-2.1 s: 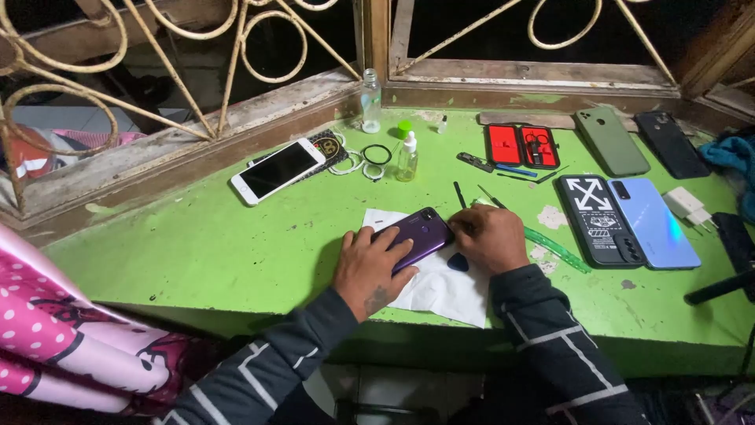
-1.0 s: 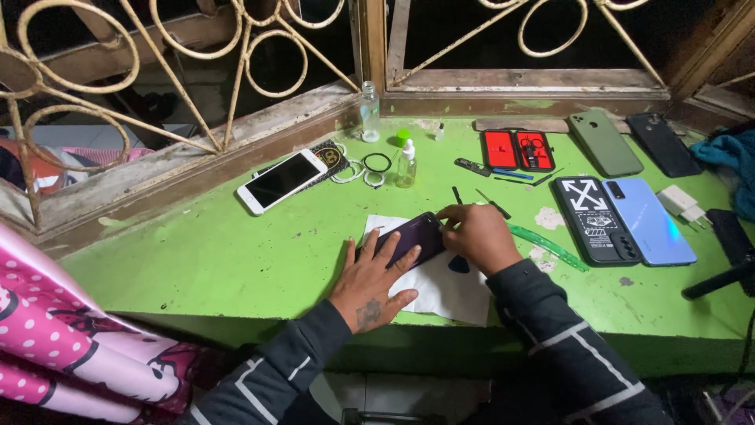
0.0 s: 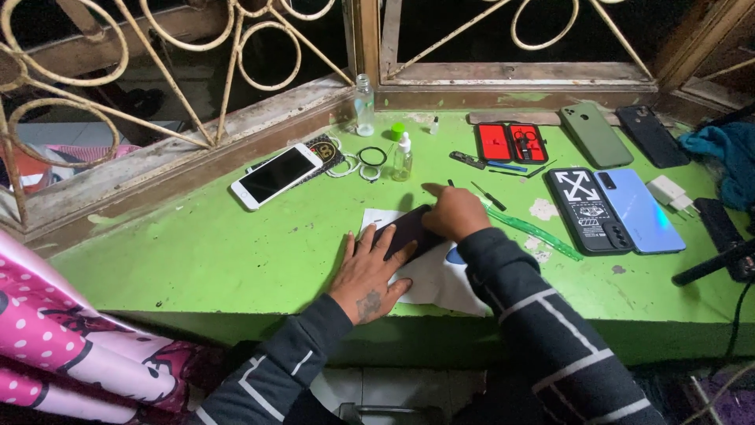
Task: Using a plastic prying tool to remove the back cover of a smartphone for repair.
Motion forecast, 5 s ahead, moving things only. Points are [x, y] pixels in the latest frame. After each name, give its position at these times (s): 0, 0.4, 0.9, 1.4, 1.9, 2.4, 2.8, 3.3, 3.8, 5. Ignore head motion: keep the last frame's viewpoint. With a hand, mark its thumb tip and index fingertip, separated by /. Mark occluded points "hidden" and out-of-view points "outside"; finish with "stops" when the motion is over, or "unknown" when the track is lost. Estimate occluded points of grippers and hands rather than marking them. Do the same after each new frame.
purple smartphone: [407, 236] [411, 237] [415, 230] [417, 233] [423, 226] [412, 217] [426, 215] [429, 215] [435, 220] [421, 199]
left hand: [407, 281]/[408, 249] [405, 278]/[412, 245] [401, 276]/[413, 233] [383, 264]/[401, 228] [379, 256]/[397, 223] [381, 236]/[395, 222] [403, 227]/[414, 216] [411, 230]/[422, 220] [436, 206]/[439, 199] [407, 180]/[410, 194]
right hand: [425, 216]/[423, 189] [434, 205]/[427, 185] [431, 208]/[422, 183] [447, 218]/[434, 186] [448, 200]/[443, 198] [454, 200]/[450, 183] [450, 188]/[442, 200] [443, 183]/[446, 199] [449, 190]/[452, 204] [426, 190]/[435, 214]

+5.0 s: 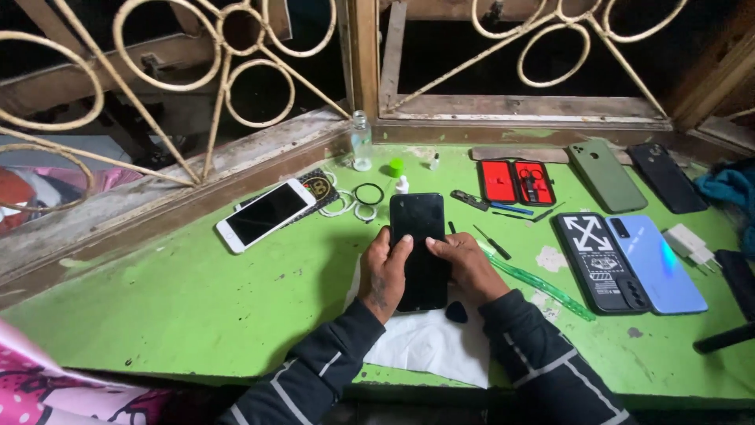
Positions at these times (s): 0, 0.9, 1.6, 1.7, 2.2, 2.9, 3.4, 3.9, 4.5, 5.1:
purple smartphone: [419, 251] [420, 254] [423, 268] [423, 265] [429, 248] [440, 262] [422, 245] [415, 250] [406, 256] [404, 251]
left hand: [405, 232]/[407, 246] [408, 236]/[410, 252] [388, 223]/[403, 229] [398, 232]/[402, 237] [428, 250]/[426, 242] [428, 257]/[429, 257] [418, 245]/[417, 247] [408, 236]/[411, 226] [394, 242]/[400, 223] [382, 227]/[389, 221]
right hand: [425, 239]/[434, 266] [422, 249]/[434, 267] [429, 268]/[442, 280] [423, 265]/[438, 279] [430, 251]/[445, 267] [433, 258]/[431, 260] [434, 258]/[443, 266] [426, 263]/[451, 280] [419, 267]/[444, 282] [424, 262]/[434, 270]

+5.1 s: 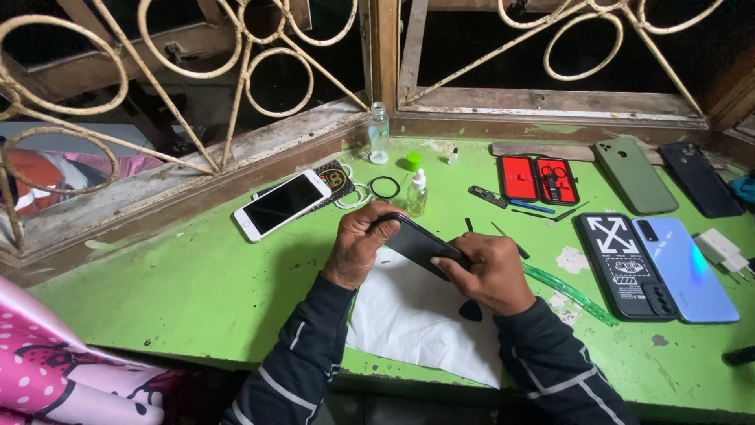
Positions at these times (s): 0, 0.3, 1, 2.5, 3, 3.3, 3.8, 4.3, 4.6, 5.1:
purple smartphone: [419, 244] [418, 238] [425, 239] [422, 241] [418, 238] [418, 239] [427, 240] [439, 245] stops
left hand: [397, 219]/[405, 214] [382, 212]/[389, 206] [399, 241]/[399, 228] [388, 242]/[392, 227] [382, 240]/[388, 224] [377, 237]/[383, 223] [393, 240]/[399, 230] [422, 241]/[419, 237] stops
right hand: [439, 257]/[450, 265] [445, 245]/[447, 250] [456, 247]/[453, 236] [448, 252]/[444, 240] [444, 253]/[441, 238] [450, 253]/[446, 236] [459, 248]/[453, 237] [457, 247]/[453, 243] [462, 250]/[458, 239] [468, 246]/[461, 244]

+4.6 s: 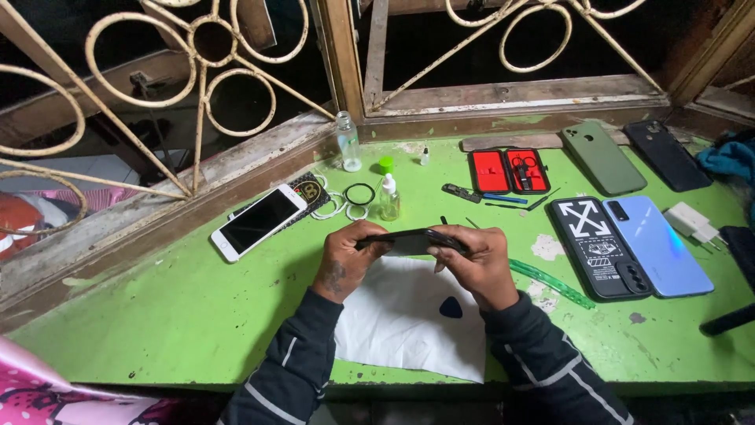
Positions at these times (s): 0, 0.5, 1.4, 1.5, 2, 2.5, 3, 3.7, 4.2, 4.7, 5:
purple smartphone: [412, 242] [415, 241] [430, 257] [430, 258] [410, 260] [409, 265] [410, 262] [410, 254] [400, 247] stops
left hand: [392, 238]/[391, 239] [399, 242]/[397, 241] [419, 261]/[418, 259] [413, 265]/[413, 257] [401, 260]/[394, 250] [399, 258]/[392, 251] [409, 257]/[405, 250] [407, 257]/[409, 248] [395, 242]/[400, 247] [406, 246]/[408, 249] [399, 252]/[396, 223]
right hand: [430, 248]/[426, 238] [436, 243]/[430, 242] [455, 249]/[460, 274] [439, 260]/[449, 278] [419, 267]/[399, 249] [415, 274]/[397, 255] [414, 265]/[399, 247] [419, 264]/[405, 239] [415, 263]/[398, 241] [423, 254]/[431, 270] [415, 254]/[429, 271]

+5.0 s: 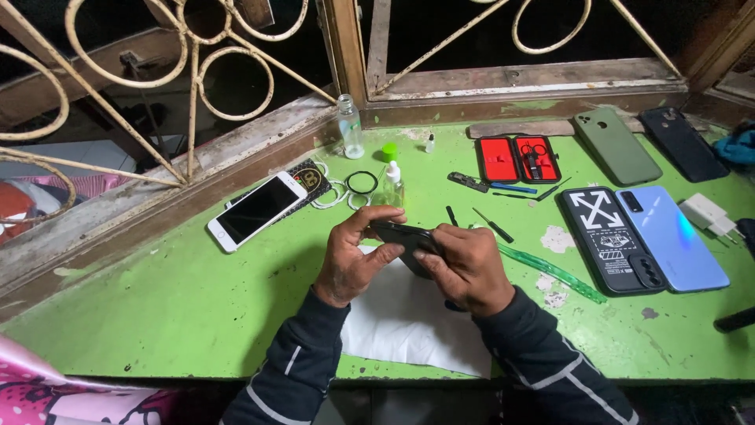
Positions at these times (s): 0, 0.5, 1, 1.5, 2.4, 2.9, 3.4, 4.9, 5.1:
purple smartphone: [408, 243] [397, 245] [394, 244] [390, 243] [389, 252] [388, 243] [389, 248] [404, 252] [402, 252]
left hand: [404, 246]/[400, 215] [396, 243]/[391, 229] [373, 231]/[369, 222] [367, 227]/[363, 218] [385, 248]/[389, 237] [355, 232]/[358, 222] [360, 233]/[362, 224] [391, 249]/[390, 248] [386, 247]/[385, 248]
right hand: [421, 248]/[435, 265] [407, 253]/[417, 260] [410, 260]/[425, 263] [405, 250]/[408, 249] [404, 256]/[402, 251] [419, 250]/[418, 243] [422, 250]/[423, 253] [419, 253]/[413, 239] [416, 255]/[410, 240]

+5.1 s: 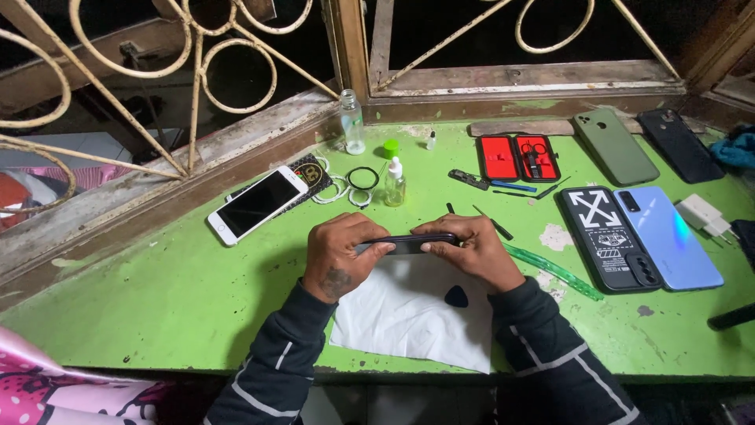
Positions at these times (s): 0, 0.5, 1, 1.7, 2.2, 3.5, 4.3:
purple smartphone: [406, 244] [402, 243] [405, 244] [411, 247] [411, 247] [420, 239] [422, 252]
left hand: [391, 240]/[389, 240] [387, 236]/[384, 237] [392, 237]/[389, 238] [404, 246]/[403, 235] [402, 243]/[404, 233] [393, 238]/[390, 230] [436, 233]/[430, 236]
right hand: [420, 248]/[414, 233] [426, 246]/[418, 227] [428, 243]/[422, 231] [428, 244]/[422, 235] [428, 245]/[422, 234] [440, 241]/[425, 220] [451, 233]/[443, 240]

